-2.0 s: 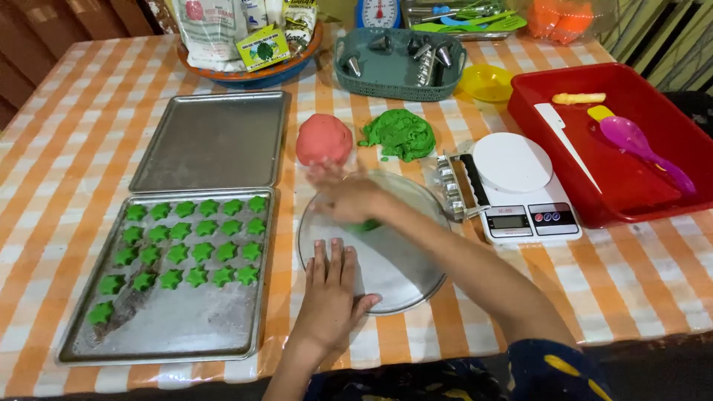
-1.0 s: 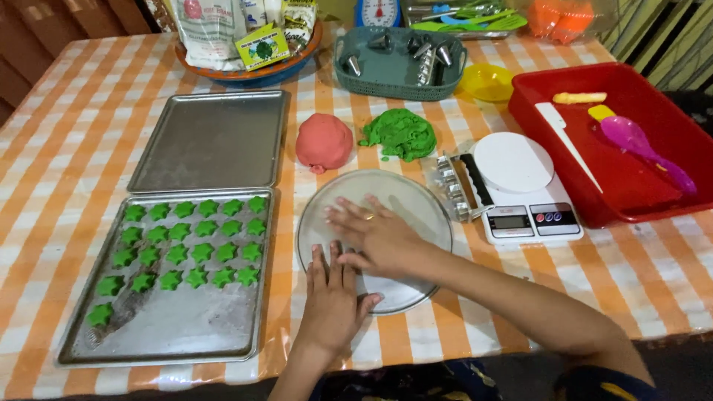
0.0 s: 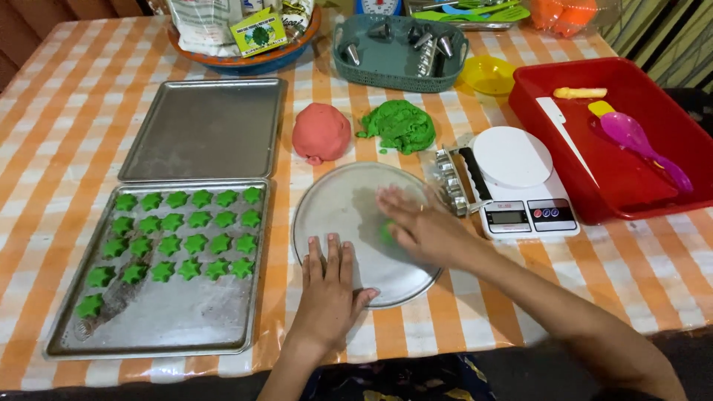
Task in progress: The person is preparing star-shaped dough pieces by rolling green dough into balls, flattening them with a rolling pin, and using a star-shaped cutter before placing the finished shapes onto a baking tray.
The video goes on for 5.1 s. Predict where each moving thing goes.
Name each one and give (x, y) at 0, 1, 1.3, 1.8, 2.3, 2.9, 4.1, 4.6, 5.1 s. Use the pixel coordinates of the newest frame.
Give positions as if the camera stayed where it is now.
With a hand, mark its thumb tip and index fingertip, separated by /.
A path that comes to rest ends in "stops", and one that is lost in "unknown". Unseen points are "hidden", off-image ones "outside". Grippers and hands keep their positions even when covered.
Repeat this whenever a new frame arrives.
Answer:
small green dough piece: (389, 232) (392, 202) (387, 202) (378, 203) (392, 211) hidden hidden (373, 213) (391, 200)
right hand: (387, 231)/(373, 197) (359, 166)/(362, 132) (301, 244)/(289, 190) (326, 181)/(328, 146) (355, 195)/(350, 168) (330, 208)/(332, 186) (327, 243)/(322, 221) (313, 190)/(313, 151) (354, 180)/(355, 143)

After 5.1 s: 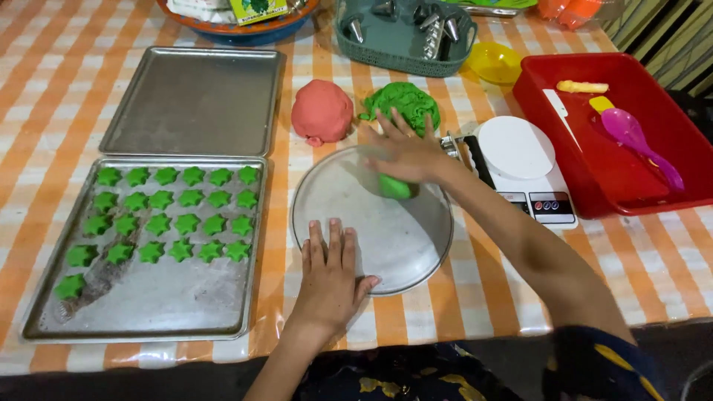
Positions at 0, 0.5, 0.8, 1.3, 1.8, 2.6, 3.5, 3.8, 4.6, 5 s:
small green dough piece: (396, 185) (395, 203) (380, 187) (395, 186) hidden hidden (379, 201) (379, 201) (381, 202) (383, 178)
left hand: (376, 276)/(350, 230) (376, 276)/(349, 232) (376, 276)/(348, 233) (377, 276)/(349, 234) (379, 278)/(348, 233) (377, 274)/(348, 231) (378, 276)/(351, 230) (376, 280)/(356, 229) (391, 205)/(395, 173) (382, 194)/(394, 171)
right hand: (360, 162)/(361, 124) (381, 212)/(375, 168) (333, 159)/(329, 121) (360, 162)/(350, 131) (354, 207)/(343, 180) (328, 202)/(326, 174) (585, 110)/(582, 79) (597, 158)/(577, 144) (588, 146)/(594, 150) (588, 146)/(594, 152)

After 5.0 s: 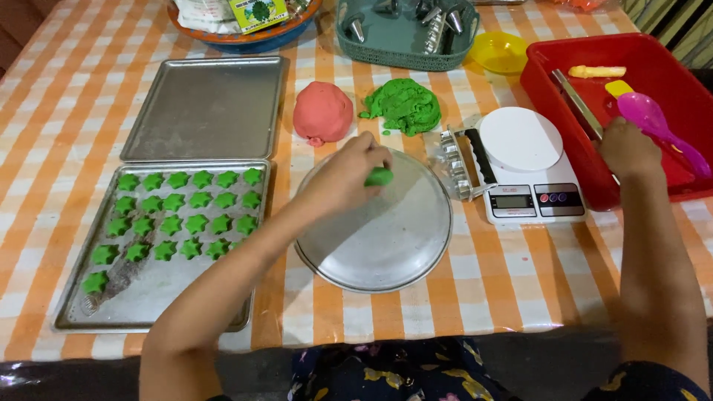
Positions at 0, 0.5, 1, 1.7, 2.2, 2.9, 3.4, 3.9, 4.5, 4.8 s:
small green dough piece: (377, 176) (378, 210) (377, 198) (371, 201) stops
steel rolling pin: (588, 120) (593, 116) (632, 64) (372, 183) (374, 187) (374, 210) (373, 191) (374, 182) (373, 201) (374, 209)
pack of metal cookie cutters: (466, 163) (466, 163) (466, 163) (466, 163) (466, 163) (466, 163) (462, 150) (460, 140) (457, 147) (457, 147)
left hand: (377, 191)/(387, 168) (392, 228)/(393, 186) (394, 216)/(395, 163) (340, 197)/(333, 182) (339, 202)/(337, 183) (332, 237)/(341, 215) (363, 193)/(338, 168) (352, 178)/(342, 159) (356, 228)/(343, 186) (354, 248)/(345, 202)
right hand: (600, 135)/(606, 142) (599, 132)/(620, 128) (627, 103)/(644, 99) (403, 192)/(402, 174) (404, 194)/(395, 172) (421, 234)/(400, 207) (394, 172)/(400, 149) (386, 158)/(388, 145) (391, 205)/(395, 173) (402, 225)/(398, 188)

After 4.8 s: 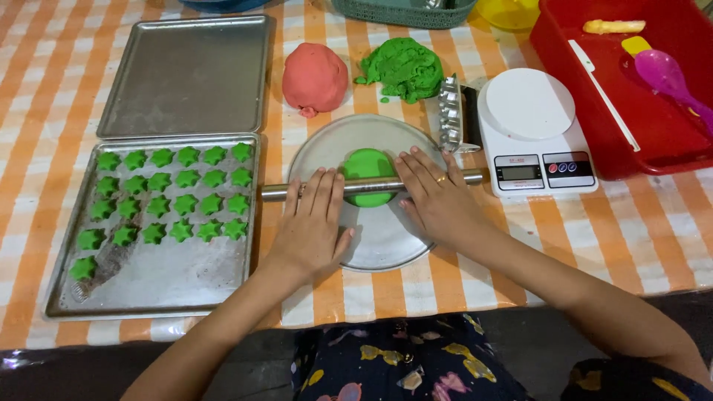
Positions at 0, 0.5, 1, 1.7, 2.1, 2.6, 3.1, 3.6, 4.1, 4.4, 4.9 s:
small green dough piece: (369, 177) (369, 177) (369, 177) (373, 185) (372, 188) (393, 125) (382, 174) (373, 190) stops
steel rolling pin: (372, 185) (376, 200) (379, 211) (381, 242) (380, 234) (382, 231) (381, 232) (376, 153) (377, 150) (373, 154) (367, 171)
left hand: (352, 227)/(340, 178) (354, 259)/(347, 208) (346, 224)/(349, 199) (379, 171)/(384, 154) (378, 164)/(379, 156) (377, 137)/(389, 126) (382, 205)/(388, 185) (342, 158)/(338, 155) (355, 108)/(353, 109) (366, 135)/(359, 133) (363, 169)/(356, 139)
right hand: (401, 201)/(397, 162) (417, 226)/(403, 189) (421, 219)/(408, 199) (429, 233)/(405, 218) (431, 234)/(411, 219) (432, 234)/(414, 219) (430, 234)/(414, 220) (419, 164)/(407, 143) (389, 103)/(391, 83) (375, 126)/(373, 100) (375, 162)/(374, 132)

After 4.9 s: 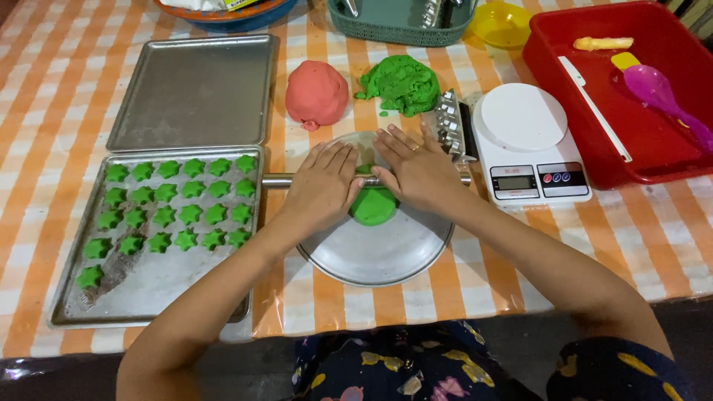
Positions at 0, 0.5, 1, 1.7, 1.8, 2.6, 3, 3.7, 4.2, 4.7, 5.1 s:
steel rolling pin: (368, 180) (368, 195) (371, 206) (370, 209) (370, 212) (374, 227) (369, 198) (370, 176) (371, 202) (375, 231) (374, 207)
left hand: (363, 178)/(357, 149) (369, 232)/(356, 179) (379, 263)/(359, 201) (367, 197)/(350, 162) (367, 203)/(351, 167) (369, 243)/(351, 198) (363, 167)/(354, 132) (340, 112)/(332, 95) (352, 176)/(339, 151) (357, 241)/(345, 200) (366, 188)/(354, 155)
right hand: (375, 172)/(374, 143) (379, 205)/(381, 161) (386, 253)/(389, 194) (387, 189)/(386, 156) (387, 196)/(387, 162) (390, 235)/(388, 183) (376, 169)/(378, 123) (387, 113)/(387, 90) (389, 182)/(387, 146) (406, 244)/(397, 199) (391, 199)/(392, 150)

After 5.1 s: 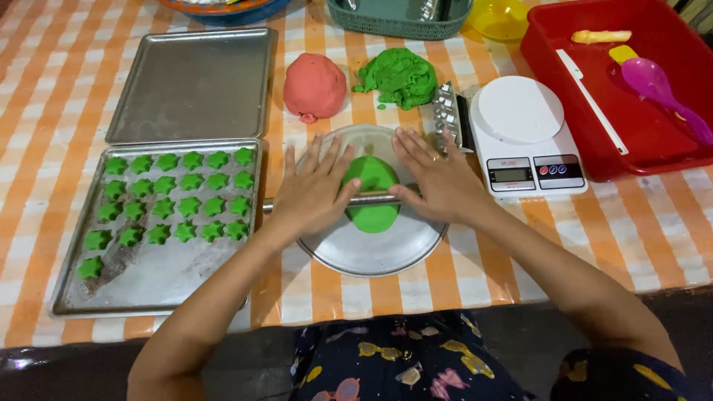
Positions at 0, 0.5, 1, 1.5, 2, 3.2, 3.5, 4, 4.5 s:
steel rolling pin: (371, 198) (371, 175) (372, 155) (369, 164) (372, 176) (373, 210) (375, 219) (379, 230) (572, 72)
left hand: (363, 179)/(351, 147) (337, 123)/(327, 94) (312, 75)/(311, 64) (326, 105)/(324, 91) (335, 134)/(328, 117) (359, 223)/(345, 182) (358, 246)/(347, 201) (363, 265)/(352, 221) (371, 272)/(352, 219)
right hand: (388, 190)/(389, 142) (388, 120)/(394, 77) (395, 75)/(402, 62) (390, 103)/(393, 91) (388, 132)/(393, 128) (402, 214)/(398, 177) (411, 223)/(403, 189) (435, 229)/(410, 212) (584, 128)/(596, 94)

